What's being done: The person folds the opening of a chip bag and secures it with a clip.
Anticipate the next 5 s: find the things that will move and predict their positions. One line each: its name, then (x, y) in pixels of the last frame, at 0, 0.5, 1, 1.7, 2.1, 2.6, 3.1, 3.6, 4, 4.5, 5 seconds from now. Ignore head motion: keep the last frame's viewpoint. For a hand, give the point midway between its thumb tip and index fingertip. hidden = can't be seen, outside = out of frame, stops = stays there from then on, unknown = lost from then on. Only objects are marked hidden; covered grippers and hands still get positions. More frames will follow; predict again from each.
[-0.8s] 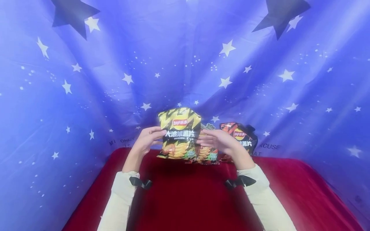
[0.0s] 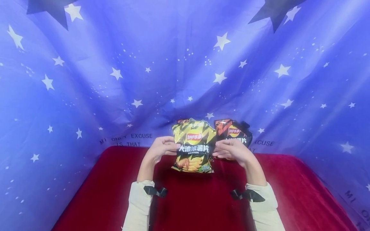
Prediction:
yellow and black chip bag: (194, 148) (195, 158) (194, 161) (193, 161) (193, 163) (191, 165) (191, 166) (191, 166) (191, 167) (188, 171) (188, 170)
left hand: (184, 145) (185, 155) (186, 156) (183, 151) (186, 137) (198, 144) (199, 145) (199, 145) (197, 148) (196, 148) (194, 146)
right hand: (220, 146) (219, 155) (217, 158) (218, 157) (218, 154) (213, 154) (213, 155) (213, 155) (213, 157) stops

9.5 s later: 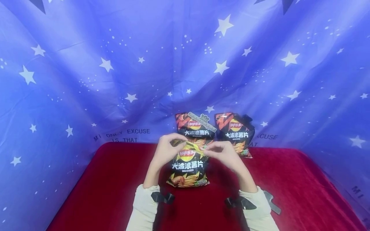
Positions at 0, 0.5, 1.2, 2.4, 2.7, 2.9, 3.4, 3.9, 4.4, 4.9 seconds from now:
metal bag clip: (271, 202) (271, 202) (271, 202) (263, 200) (261, 194) (253, 182) (230, 140) (213, 132) (208, 133) (208, 135)
right hand: (209, 152) (219, 143) (261, 184) (272, 195) (270, 191) (262, 177) (241, 139) (227, 126) (221, 129) (222, 133)

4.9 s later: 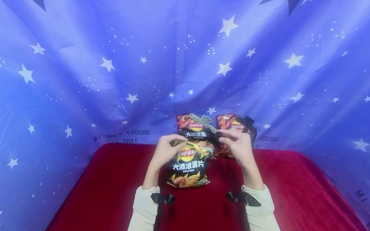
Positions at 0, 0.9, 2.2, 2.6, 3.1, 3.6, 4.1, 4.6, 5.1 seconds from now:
metal bag clip: (213, 137) (210, 140) (200, 147) stops
right hand: (224, 135) (222, 136) (210, 142) (209, 143) (209, 145) stops

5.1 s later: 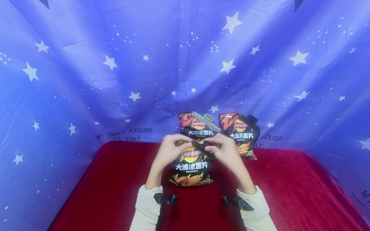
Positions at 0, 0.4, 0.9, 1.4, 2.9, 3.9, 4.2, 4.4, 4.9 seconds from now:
yellow and black chip bag: (191, 165) (191, 165) (191, 165) (192, 163) (192, 161) (167, 140) (159, 137) stops
metal bag clip: (202, 148) (202, 148) (203, 147) (203, 145) (203, 144) (179, 121) (170, 120) stops
left hand: (197, 143) (197, 143) (197, 143) (196, 141) (178, 150) (154, 123) (146, 122) (146, 124) (150, 128)
right hand: (210, 144) (210, 144) (211, 143) (217, 155) (218, 154) (195, 132) (185, 129) (183, 131) (183, 133)

